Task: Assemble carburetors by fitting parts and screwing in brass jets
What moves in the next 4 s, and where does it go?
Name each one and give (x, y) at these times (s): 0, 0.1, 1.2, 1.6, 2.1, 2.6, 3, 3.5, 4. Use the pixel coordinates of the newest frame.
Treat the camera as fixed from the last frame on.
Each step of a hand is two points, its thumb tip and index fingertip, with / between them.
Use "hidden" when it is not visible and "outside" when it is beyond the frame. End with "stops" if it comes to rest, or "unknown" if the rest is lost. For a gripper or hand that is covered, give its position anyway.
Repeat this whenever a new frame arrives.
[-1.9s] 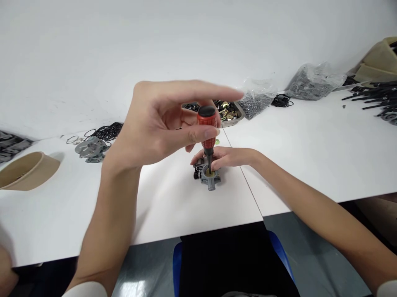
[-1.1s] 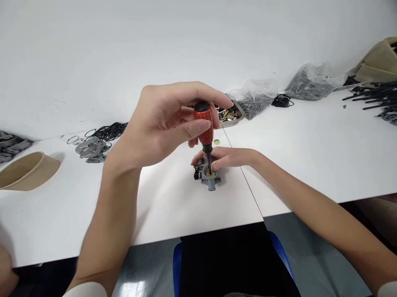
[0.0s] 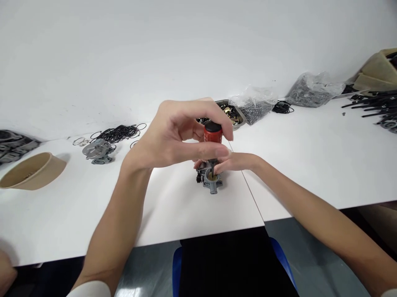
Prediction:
left hand: (226, 152)/(232, 139) (229, 156)/(232, 139) (230, 147)/(225, 125) (220, 138)/(231, 116) (229, 137)/(224, 122) (218, 140)/(224, 128) (229, 153)/(219, 134) (227, 145)/(231, 131) (222, 141)/(224, 130)

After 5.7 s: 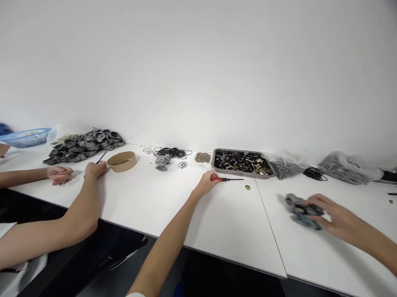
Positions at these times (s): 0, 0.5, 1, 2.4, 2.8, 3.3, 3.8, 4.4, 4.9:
gray metal carburetor body: (163, 162) (163, 162) (163, 162) (164, 163) (201, 172) (255, 202) (241, 197) (236, 197) (236, 197)
left hand: (220, 181)/(218, 178) (220, 180)/(218, 178) (212, 178)/(213, 176) (167, 161)/(164, 158) (201, 170)/(196, 166) (252, 203)/(252, 190) (235, 195)/(239, 185) (222, 179)/(227, 176) (219, 180)/(222, 179)

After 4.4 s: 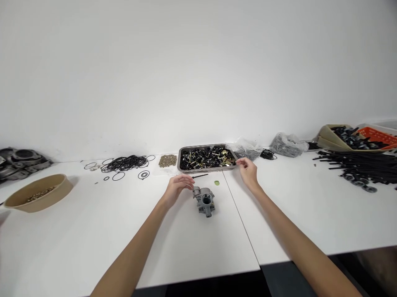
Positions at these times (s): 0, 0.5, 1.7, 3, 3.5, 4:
left hand: (188, 185)/(192, 180) (185, 186)/(189, 183) (187, 185)/(190, 184) (188, 174)/(183, 171) (185, 173)/(180, 170) (185, 172)/(181, 172)
right hand: (241, 166)/(235, 162) (201, 160)/(196, 158) (224, 160)/(222, 161) (190, 174)/(189, 175) (188, 175)/(187, 177) (195, 185)/(194, 191)

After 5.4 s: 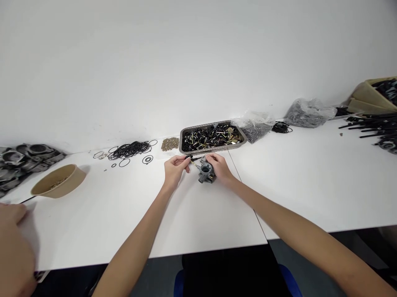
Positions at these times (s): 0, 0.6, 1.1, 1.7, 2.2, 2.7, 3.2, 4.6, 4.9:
gray metal carburetor body: (207, 171) (207, 170) (207, 170) (210, 176) stops
brass shaft with black lever: (192, 161) (193, 159) (197, 165) (200, 174) (200, 176) stops
left hand: (191, 158)/(187, 160) (193, 159)/(188, 160) (198, 163)/(198, 166) (199, 176)/(197, 173) (198, 177)/(197, 173) (199, 177)/(196, 174) (202, 181)/(195, 177) (201, 183)/(199, 185) (201, 183)/(198, 184)
right hand: (206, 155)/(205, 160) (209, 154)/(207, 159) (208, 154)/(207, 159) (202, 162)/(202, 167) (202, 162)/(202, 167) (202, 162)/(203, 167) (200, 165)/(201, 170) stops

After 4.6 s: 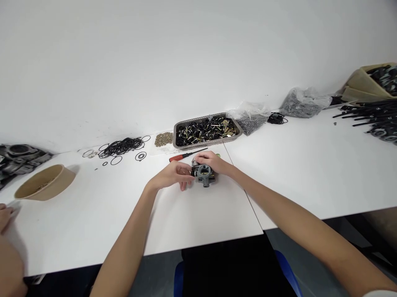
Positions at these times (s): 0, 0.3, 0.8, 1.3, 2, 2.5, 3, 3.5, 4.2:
red-handled screwdriver: (187, 154) (187, 154) (187, 154) (187, 154) (187, 154) (187, 154) (187, 154) (181, 157) (144, 150)
brass shaft with black lever: (195, 172) (194, 173) (194, 174) (193, 173) (193, 177) (191, 180) stops
left hand: (196, 178)/(194, 180) (195, 178)/(193, 179) (192, 177)/(190, 175) (190, 175)/(188, 178) (194, 180)/(187, 181) (191, 185)/(188, 184) (171, 152)/(169, 155) (179, 160)/(176, 159) (136, 149)/(135, 150)
right hand: (195, 159)/(195, 163) (194, 159)/(195, 164) (194, 159)/(195, 164) (194, 159)/(194, 164) (192, 163)/(194, 167) (190, 165)/(191, 170) (213, 150)/(210, 153) (218, 156)/(215, 156) (216, 159)/(215, 159)

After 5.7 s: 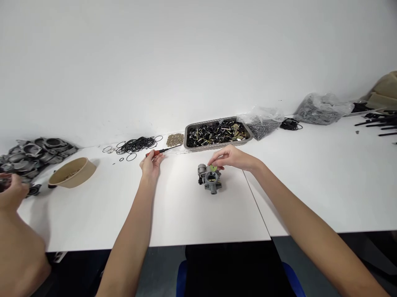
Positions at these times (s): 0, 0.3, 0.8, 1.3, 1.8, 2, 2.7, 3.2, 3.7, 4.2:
small brass valve disc: (213, 168) (210, 169) (211, 171) (212, 177) stops
right hand: (214, 165)/(209, 165) (212, 168)/(209, 166) (211, 169)/(209, 168) (212, 177)/(207, 171) (210, 178)/(204, 172) (210, 178)/(204, 172) (209, 178)/(205, 173) (210, 177)/(205, 173) (210, 176)/(205, 173) (209, 174)/(204, 172)

